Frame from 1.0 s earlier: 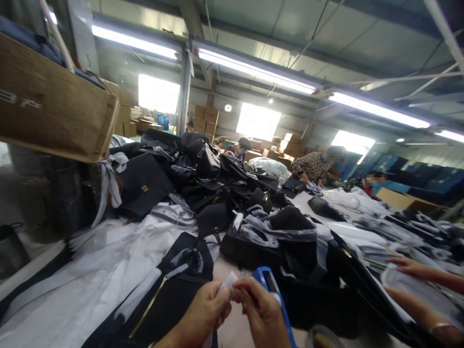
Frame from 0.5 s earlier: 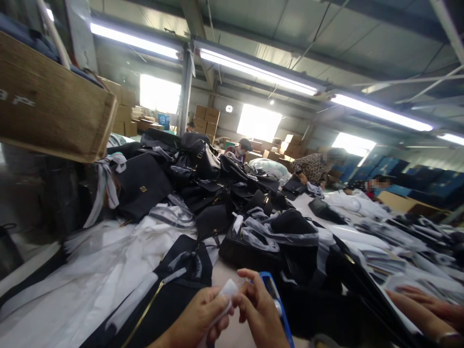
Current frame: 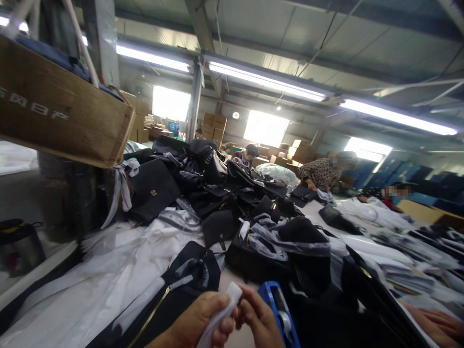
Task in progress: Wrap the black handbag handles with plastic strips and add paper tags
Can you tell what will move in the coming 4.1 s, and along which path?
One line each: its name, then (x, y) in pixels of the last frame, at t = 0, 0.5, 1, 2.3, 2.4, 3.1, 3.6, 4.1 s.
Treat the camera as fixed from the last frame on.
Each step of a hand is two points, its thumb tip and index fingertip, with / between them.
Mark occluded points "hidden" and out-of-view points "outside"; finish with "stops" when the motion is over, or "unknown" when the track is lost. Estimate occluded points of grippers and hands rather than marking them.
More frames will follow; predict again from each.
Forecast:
white paper tag: (228, 302) (222, 322) (211, 325) (214, 323) (215, 326) (218, 322) (219, 323) (223, 334)
left hand: (230, 296)/(235, 314) (237, 298)/(238, 320) (212, 291)/(221, 300) (219, 327)/(223, 316) (222, 330)/(223, 315) (226, 330)/(225, 319) (231, 329)/(228, 329) (227, 335)/(217, 300)
right hand: (243, 298)/(233, 289) (231, 285)/(233, 298) (213, 335)/(215, 316) (216, 332)/(219, 331) (219, 333)/(221, 335) (219, 328)/(216, 332) (224, 325)/(219, 337) (227, 330)/(222, 329)

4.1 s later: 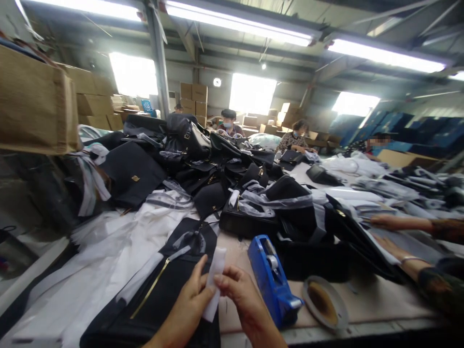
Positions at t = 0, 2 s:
left hand: (218, 280)/(210, 258) (220, 281)/(217, 289)
right hand: (216, 277)/(214, 277) (232, 292)/(226, 293)

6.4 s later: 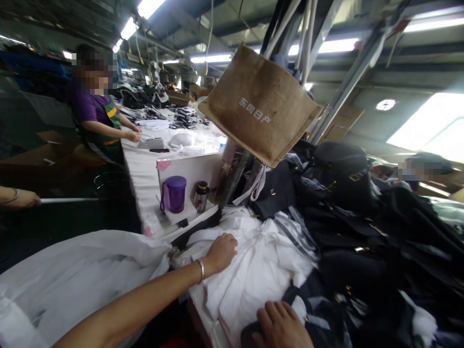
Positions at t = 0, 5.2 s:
left hand: (236, 254)/(238, 250) (248, 252)/(247, 264)

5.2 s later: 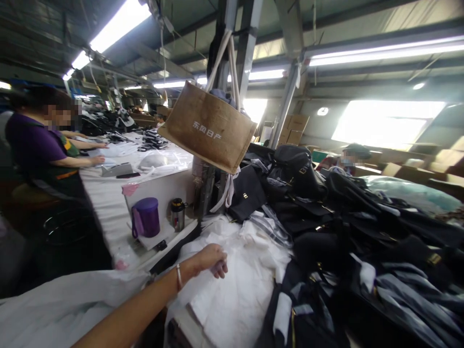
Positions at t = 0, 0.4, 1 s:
clear plastic sleeve strip: (220, 263) (233, 294) outside
left hand: (226, 255)/(226, 267) (178, 326)/(188, 291) outside

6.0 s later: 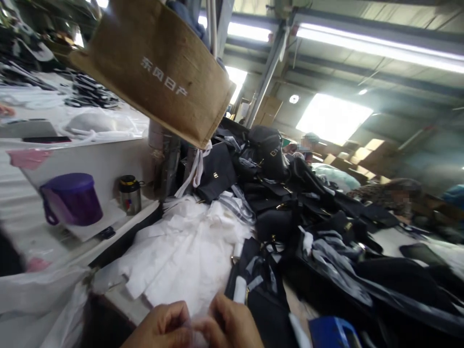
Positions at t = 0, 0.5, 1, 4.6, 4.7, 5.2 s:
clear plastic sleeve strip: (197, 332) (203, 296) (207, 268) (107, 344) (106, 346) (127, 324)
black handbag with gold zipper and straps: (260, 295) (255, 283) (255, 267) (212, 298) (212, 304) (225, 305)
right hand: (203, 313)/(214, 324) (261, 242)/(265, 241) (251, 231)/(249, 226) (181, 260)/(197, 265) (180, 264)/(196, 273) (143, 308)/(164, 305)

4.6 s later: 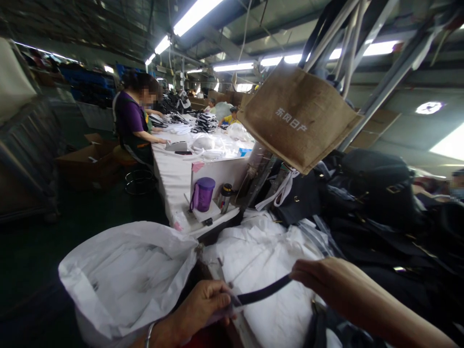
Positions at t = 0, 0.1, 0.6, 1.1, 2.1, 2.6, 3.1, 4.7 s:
clear plastic sleeve strip: (231, 304) (232, 305) (245, 299) (241, 296) (255, 316) (295, 306) (296, 306) (289, 297)
black handbag with gold zipper and straps: (337, 329) (337, 335) (352, 347) outside outside outside outside outside
left hand: (234, 296)/(235, 306) (235, 298)/(236, 309) (249, 290)/(248, 307) (245, 285)/(244, 300) (266, 295)/(263, 308) (314, 296)/(305, 299) (308, 291)/(302, 299) (258, 290)/(249, 297)
right hand: (292, 272)/(306, 285) (289, 275)/(303, 292) (257, 295)/(269, 303) (280, 286)/(283, 300) (284, 298)/(288, 307) (303, 294)/(293, 281) (324, 308)/(321, 307) (364, 297)/(359, 297)

